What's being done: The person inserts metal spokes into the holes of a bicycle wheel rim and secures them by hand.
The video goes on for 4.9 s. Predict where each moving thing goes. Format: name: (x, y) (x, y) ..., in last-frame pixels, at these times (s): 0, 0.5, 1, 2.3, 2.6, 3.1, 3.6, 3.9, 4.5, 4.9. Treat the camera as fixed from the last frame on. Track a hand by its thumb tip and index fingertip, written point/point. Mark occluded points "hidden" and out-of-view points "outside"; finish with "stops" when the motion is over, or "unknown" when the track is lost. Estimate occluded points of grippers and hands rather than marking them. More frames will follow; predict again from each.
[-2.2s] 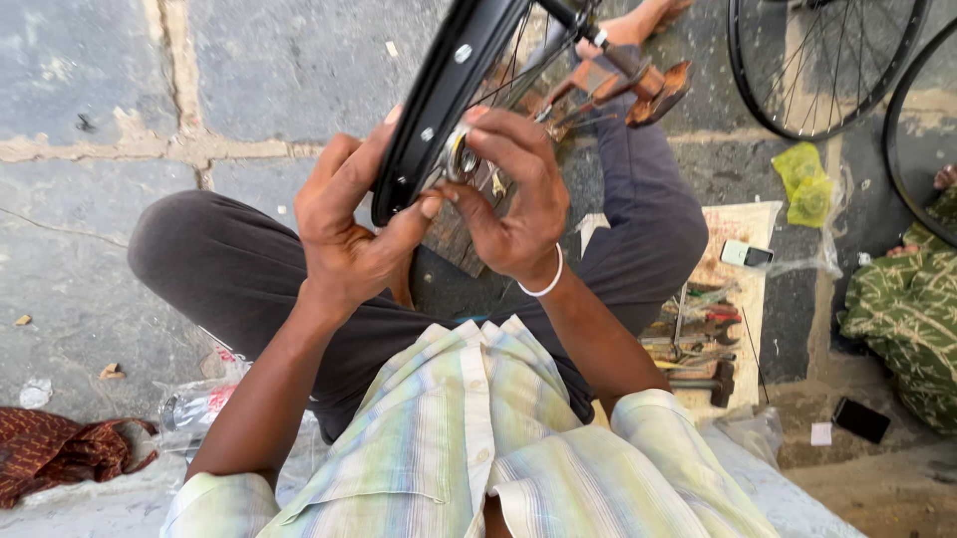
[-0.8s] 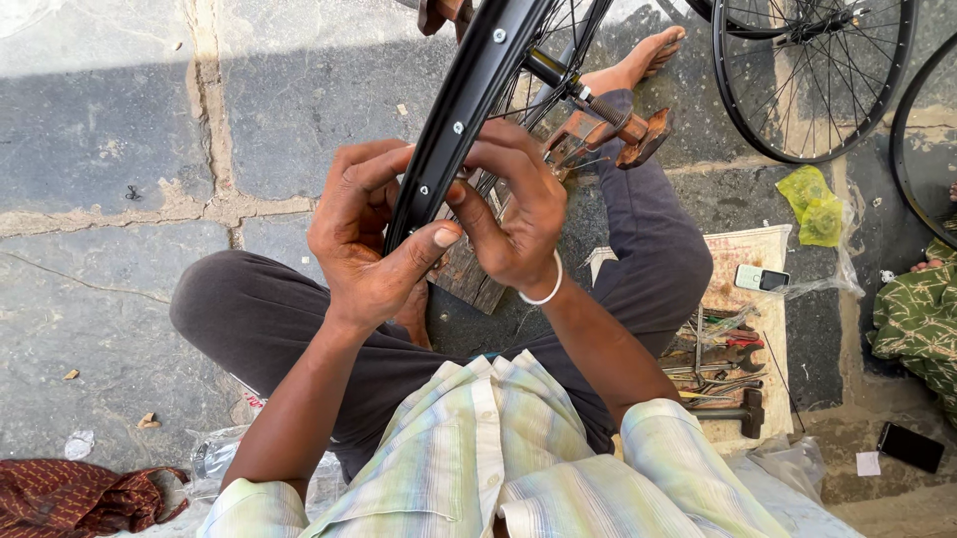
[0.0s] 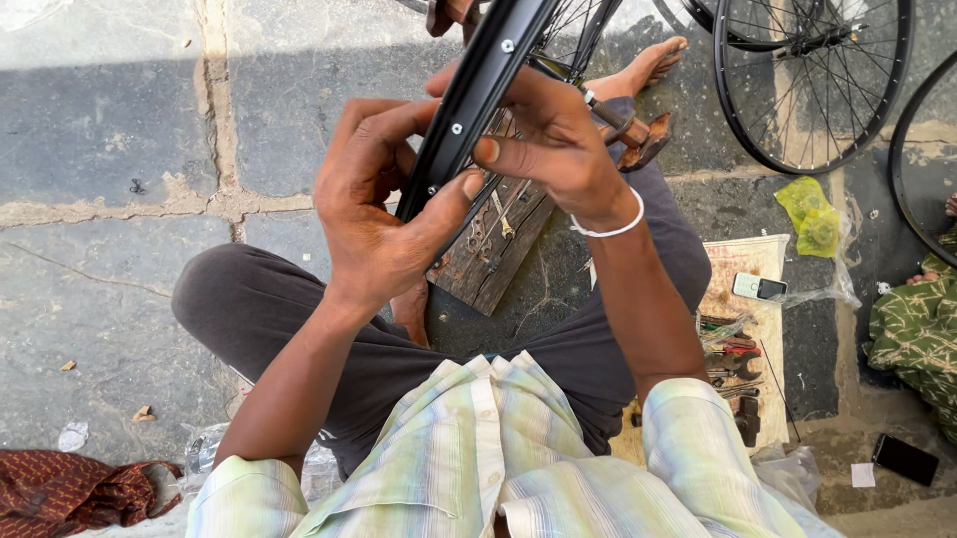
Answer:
black spoked bicycle wheel: (498, 82) (514, 83) (493, 91) (503, 95) (496, 101) (437, 146) (416, 170) (416, 170) (429, 170) (431, 169)
round metal spoke key: (509, 138) (493, 182) hidden hidden (567, 115) (485, 440) (408, 340) (376, 298) (418, 260) (424, 253)
left hand: (470, 176)/(435, 119) (476, 190)/(447, 97) (471, 191)/(432, 115) (491, 152)/(456, 71) (443, 168)/(429, 111) (391, 83)/(381, 100) (443, 194)/(422, 194) (454, 191)/(432, 191) stops
right hand: (477, 157)/(458, 94) (468, 167)/(504, 123) (440, 136)/(471, 112) (478, 140)/(486, 104) (568, 142)/(573, 130) (453, 427)/(422, 405) (393, 452)/(374, 422) (382, 322)/(386, 301) (405, 256)/(419, 253) (407, 249)/(424, 248)

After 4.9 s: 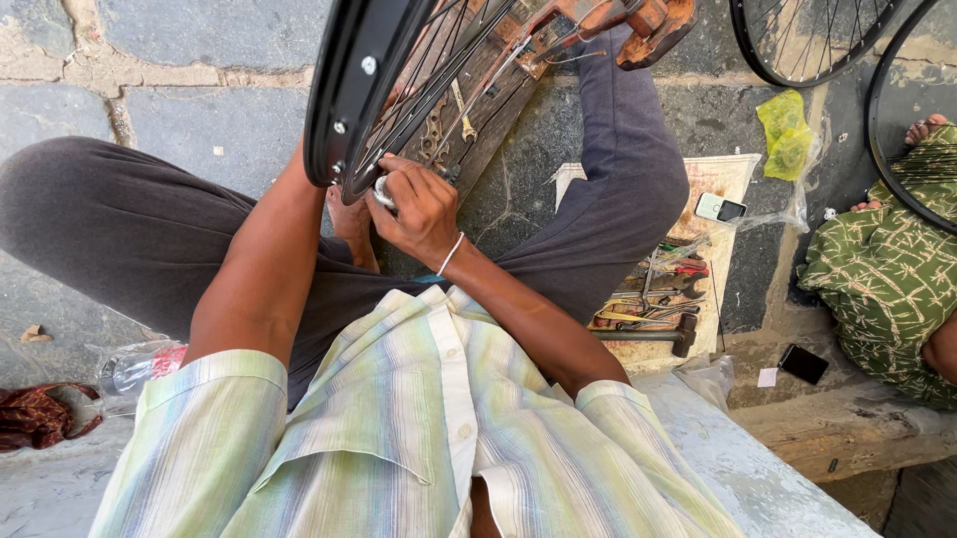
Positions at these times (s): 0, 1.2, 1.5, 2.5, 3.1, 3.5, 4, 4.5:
black spoked bicycle wheel: (392, 75) (382, 71) (396, 72) outside (492, 7) outside (487, 18) (474, 22)
round metal spoke key: (384, 191) (392, 174) (410, 177) hidden (515, 109) (562, 65) (612, 17) (460, 145)
left hand: (411, 91)/(389, 84) (399, 86)/(385, 78) (395, 75)/(385, 68) (507, 156)/(467, 48) (497, 188)/(470, 38) (498, 177)/(437, 25) (445, 198)/outside (431, 261)/(323, 108)
right hand: (362, 184)/(384, 187) (376, 173)/(394, 168) (388, 194)/(404, 185) (481, 89)/(522, 24) (512, 135)/outside (482, 62)/(540, 33) (588, 105)/(607, 51) (436, 180)/(462, 115)

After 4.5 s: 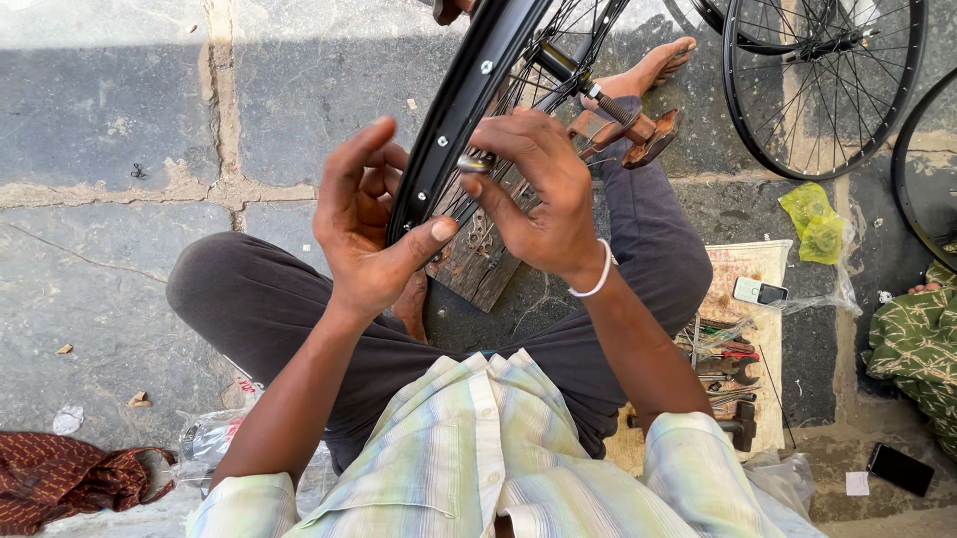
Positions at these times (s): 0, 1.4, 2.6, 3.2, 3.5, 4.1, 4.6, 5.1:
black spoked bicycle wheel: (486, 97) (514, 80) (535, 85) (463, 152) (460, 159) stops
round metal spoke key: (474, 161) hidden (596, 219) (543, 251) (534, 253) (528, 248) (454, 254) (443, 262)
left hand: (452, 229)/(391, 135) (502, 167)/(470, 91) (343, 212)/(374, 218) (452, 187)/(450, 177) (451, 193)/(445, 193) (463, 195)/(452, 191) stops
right hand: (460, 187)/(474, 140) (506, 148)/(494, 67) (594, 231)/(591, 231) (544, 251)/(542, 257) (532, 254)/(532, 262) (527, 249)/(524, 257) (436, 263)/(457, 255) (434, 255)/(447, 253)

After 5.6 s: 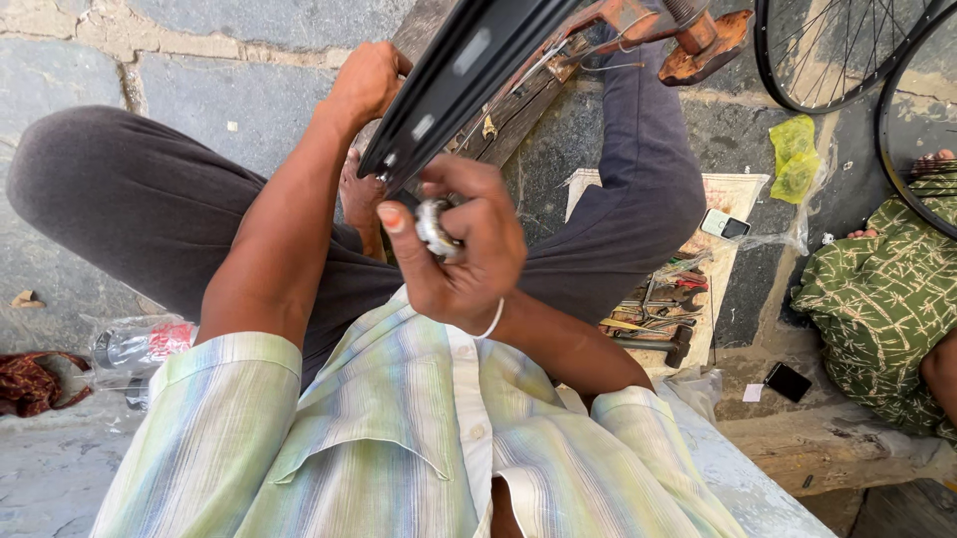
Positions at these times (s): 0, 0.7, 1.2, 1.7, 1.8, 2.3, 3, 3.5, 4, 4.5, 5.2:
black spoked bicycle wheel: (456, 75) (448, 79) (442, 77) (483, 56) (519, 46) (607, 28) (583, 33) (615, 58) (598, 56) (616, 45) outside
round metal spoke key: (435, 227) (412, 198) (420, 209) (457, 148) (480, 143) (529, 156) (499, 169) (622, 39) (604, 59) (586, 79) (659, 78)
left hand: (417, 78)/(412, 70) (404, 71)/(389, 78) (407, 77)/(394, 78) outside outside (492, 172)/(481, 123) (472, 161)/(475, 114) (555, 83)/(513, 49) (537, 98)/(511, 80) (582, 100)/(558, 103) (611, 206)/(574, 85)
right hand: (386, 210)/(443, 230) (394, 189)/(415, 192) (400, 204)/(428, 208) (447, 164)/(467, 117) (455, 161)/(475, 116) (513, 139)/(535, 114) (485, 196)/(518, 163) (594, 100)/(647, 14) (541, 149)/(587, 75) (538, 126)/(594, 86) (610, 111)/(639, 33)

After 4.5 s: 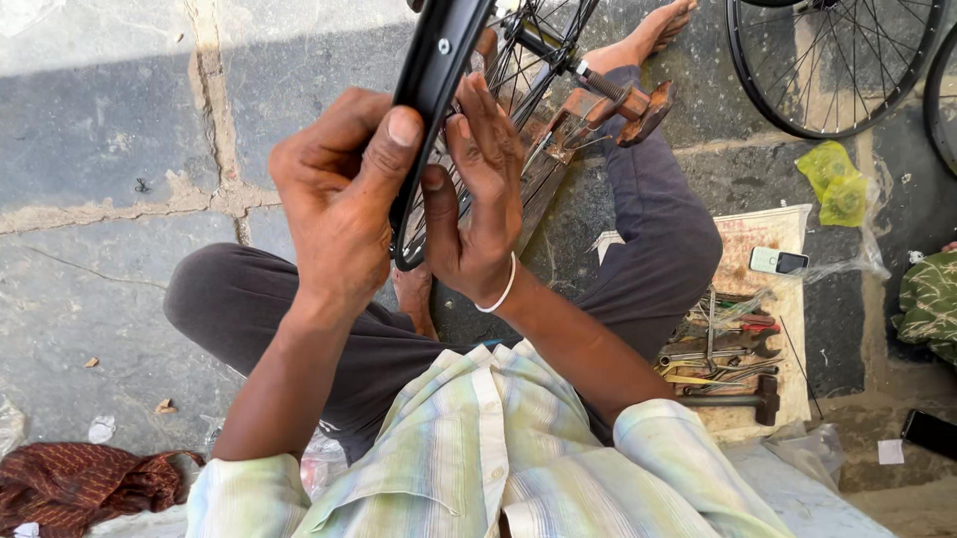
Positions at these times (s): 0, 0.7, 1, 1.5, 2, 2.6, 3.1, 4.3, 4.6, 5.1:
black spoked bicycle wheel: (467, 87) (493, 50) (527, 44) (496, 123) (441, 151) (421, 161) (428, 153) (432, 155) (436, 151) (440, 112)
round metal spoke key: (453, 111) (496, 97) (515, 91) (631, 84) hidden hidden hidden hidden (465, 220) hidden
left hand: (405, 111)/(422, 125) (453, 172)/(405, 107) (468, 127)/(441, 75) (402, 175)/(414, 140) (334, 208)/(335, 202) (438, 244)/(417, 224) (420, 237)/(404, 225) (423, 244)/(407, 233) (410, 266)/(369, 219) (424, 200)/(380, 141)
right hand: (439, 149)/(452, 112) (442, 118)/(440, 71) (506, 90)/(534, 26) (614, 128)/(610, 113) (480, 196)/(503, 222) (476, 195)/(497, 227) (474, 195)/(496, 227) (477, 197)/(500, 227) (467, 241)/(477, 222) (420, 194)/(387, 115)

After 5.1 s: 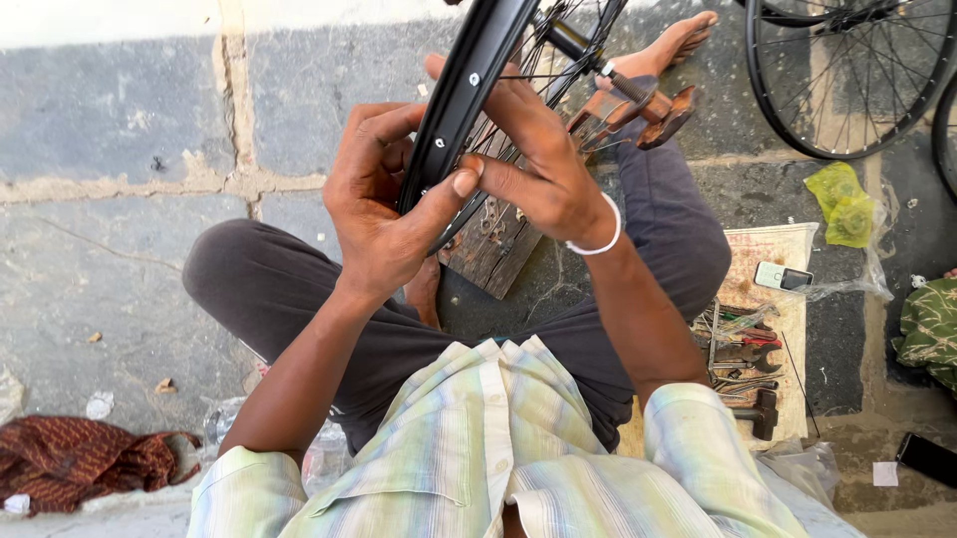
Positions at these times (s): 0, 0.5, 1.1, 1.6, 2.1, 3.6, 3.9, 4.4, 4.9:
black spoked bicycle wheel: (490, 87) (514, 63) (509, 56) (508, 58) (507, 64) (459, 142) (450, 152) stops
left hand: (464, 174)/(429, 113) (481, 159)/(450, 87) (494, 132)/(452, 66) (494, 134)/(447, 56) (483, 142)/(445, 81) (336, 184)/(374, 187) (372, 204)/(382, 204) (455, 242)/(439, 219) (455, 241)/(442, 227)
right hand: (462, 166)/(442, 85) (457, 118)/(488, 75) (469, 91)/(501, 66) (487, 103)/(489, 46) (495, 92)/(468, 50) (518, 208)/(523, 223) (493, 194)/(514, 225) stops

